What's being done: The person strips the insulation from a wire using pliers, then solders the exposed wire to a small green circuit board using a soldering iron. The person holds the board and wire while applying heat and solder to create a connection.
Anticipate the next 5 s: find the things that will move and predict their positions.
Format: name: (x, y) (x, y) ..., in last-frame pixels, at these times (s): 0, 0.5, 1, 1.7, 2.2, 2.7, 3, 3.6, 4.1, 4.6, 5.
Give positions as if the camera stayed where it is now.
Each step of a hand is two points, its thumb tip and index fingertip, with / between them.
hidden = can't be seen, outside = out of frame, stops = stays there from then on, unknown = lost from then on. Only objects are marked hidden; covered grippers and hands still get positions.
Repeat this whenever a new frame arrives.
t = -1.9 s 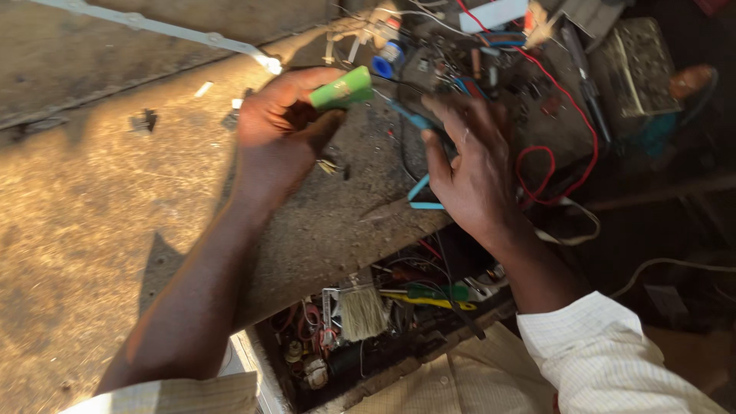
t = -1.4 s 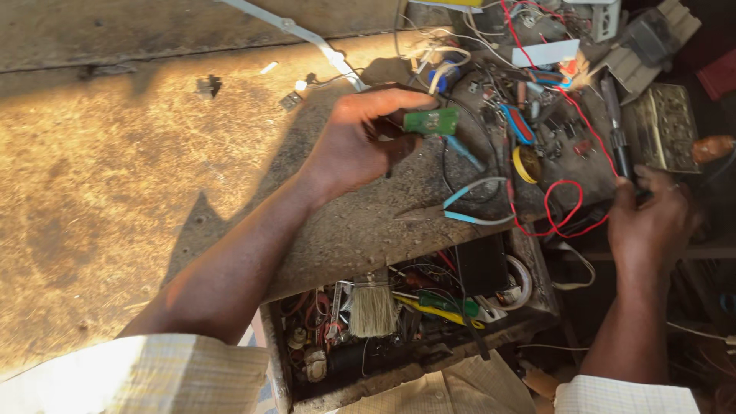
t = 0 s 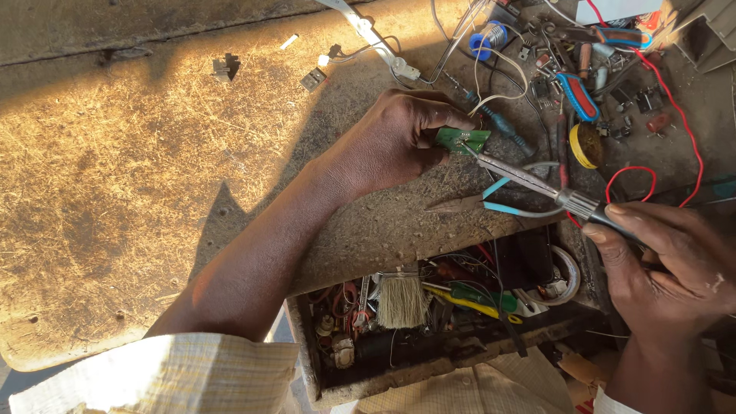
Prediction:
right hand: (594, 226)/(618, 211) (586, 227)/(607, 217) (583, 228)/(605, 218) (588, 229)/(609, 213) (586, 219)/(612, 209) (603, 203)/(607, 195) (600, 195)/(595, 198) (607, 206)/(605, 205) (595, 207)/(602, 204) (590, 215)/(605, 213) (587, 217)/(604, 212)

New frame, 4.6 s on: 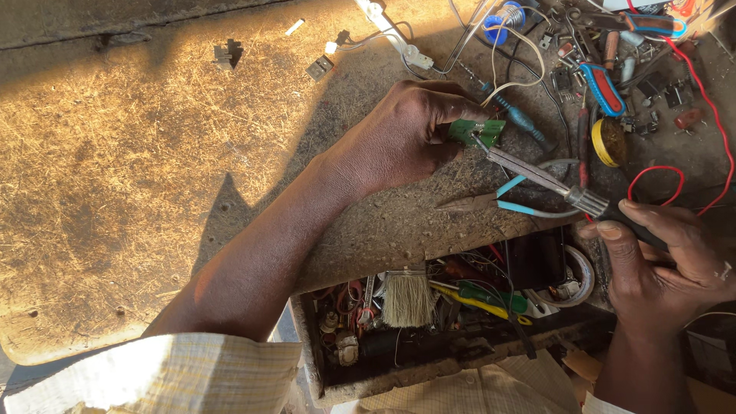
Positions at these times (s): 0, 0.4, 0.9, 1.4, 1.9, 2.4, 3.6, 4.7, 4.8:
small green circuit board: (477, 132) (476, 134) (477, 132) (477, 132) (477, 132) (477, 132) (477, 130) (467, 122) (464, 119)
black-handled soldering iron: (587, 201) (585, 204) (586, 203) (585, 203) (585, 202) (584, 202) (587, 197) (691, 236) (698, 246)
left hand: (465, 150)/(498, 118) (464, 150)/(496, 120) (465, 151)/(499, 119) (464, 152)/(498, 118) (466, 151)/(497, 117) (467, 150)/(500, 117) (467, 149)/(499, 115) (451, 136)/(478, 110) (451, 133)/(475, 105)
right hand: (609, 217)/(626, 216) (607, 219)/(625, 214) (607, 218)/(628, 215) (606, 218)/(631, 211) (605, 219)/(625, 213) (606, 219)/(625, 211) (615, 207)/(616, 205) (730, 269)/outside (709, 270)/(735, 252)

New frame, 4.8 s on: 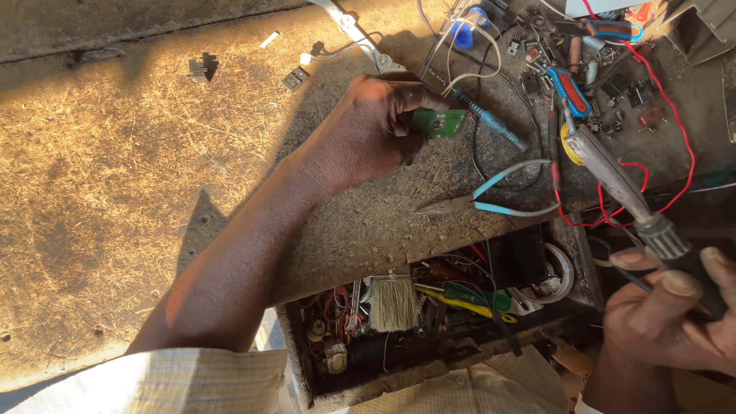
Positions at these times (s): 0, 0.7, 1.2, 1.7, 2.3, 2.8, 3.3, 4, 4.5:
black-handled soldering iron: (661, 237) (553, 202) (535, 197) (533, 197) (535, 192) stops
right hand: (672, 259)/(695, 241) (576, 218)/(588, 213) (553, 213)/(570, 205) (555, 212)/(567, 203) (562, 204)/(564, 194) (567, 192)/(559, 192) (580, 189)/(567, 202) (570, 206)/(576, 203) (564, 205)/(575, 202)

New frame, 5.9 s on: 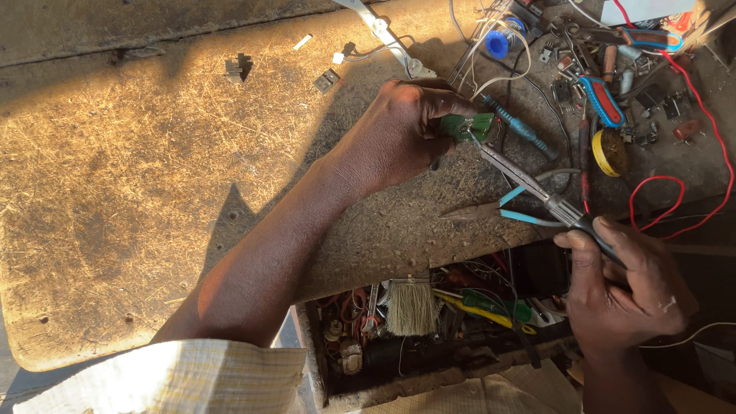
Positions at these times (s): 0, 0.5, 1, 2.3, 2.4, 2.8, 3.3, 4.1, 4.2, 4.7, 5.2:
small green circuit board: (467, 127) (468, 127) (472, 127) (485, 128) stops
black-handled soldering iron: (563, 210) (576, 201) (584, 200) (605, 203) (606, 204) (597, 206) (595, 205) stops
left hand: (455, 143)/(478, 114) (456, 143)/(480, 113) (457, 140)/(481, 108) (471, 154)/(487, 113) stops
right hand: (583, 228)/(604, 216) (609, 213)/(604, 207) (623, 211)/(609, 210) (648, 215)/(630, 228) (648, 217)/(633, 220) (634, 219)/(622, 216) (629, 219)/(621, 214) (627, 221)/(616, 218) (626, 221)/(615, 218) stops

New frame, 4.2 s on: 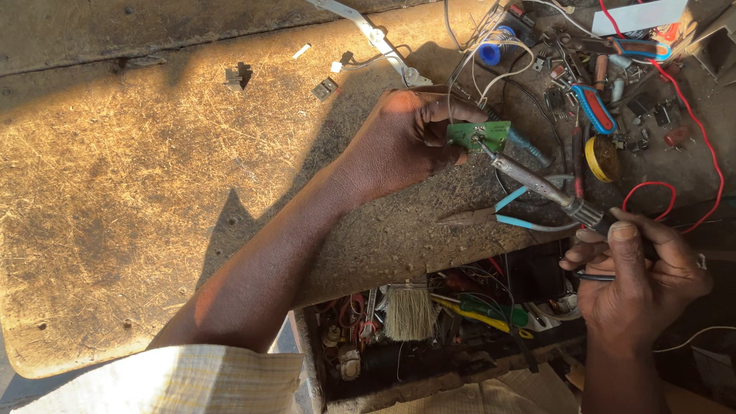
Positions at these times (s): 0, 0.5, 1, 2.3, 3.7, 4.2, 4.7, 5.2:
small green circuit board: (478, 136) (476, 135) (476, 135) (480, 138) (466, 127) stops
black-handled soldering iron: (584, 213) (581, 214) (582, 210) (655, 218) (577, 209) (569, 206) (561, 216) (564, 214)
left hand: (466, 159)/(481, 123) (463, 158)/(479, 121) (464, 157)/(479, 121) (460, 149)/(482, 122) (452, 143)/(468, 113) (452, 143)/(469, 114) (455, 141)/(478, 116) (460, 141)/(478, 118)
right hand: (619, 227)/(608, 223) (614, 227)/(605, 224) (615, 222)/(606, 219) (703, 237)/(684, 242) (604, 225)/(613, 220) (597, 226)/(608, 219) (574, 240)/(591, 233) (589, 241)/(605, 225)

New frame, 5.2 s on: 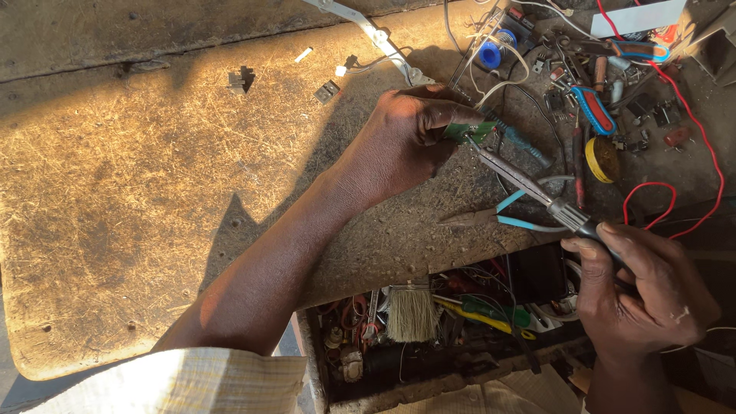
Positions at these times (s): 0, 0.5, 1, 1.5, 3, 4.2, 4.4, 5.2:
small green circuit board: (470, 132) (471, 133) (476, 127) (478, 135) (479, 136) (463, 132) (468, 133) (479, 146)
black-handled soldering iron: (568, 215) (573, 213) (605, 211) (590, 205) (592, 199) outside outside outside
left hand: (464, 142)/(483, 120) (462, 145)/(485, 118) (458, 144)/(476, 112) (463, 151)/(485, 117) (467, 157)/(499, 123) (451, 151)/(470, 123) (452, 153)/(477, 121) (468, 162)/(485, 131)
right hand: (593, 242)/(609, 226) (605, 224)/(612, 217) (646, 225)/(642, 220) (634, 218)/(622, 217) (642, 191)/(622, 222) outside outside (666, 197)/(705, 178)

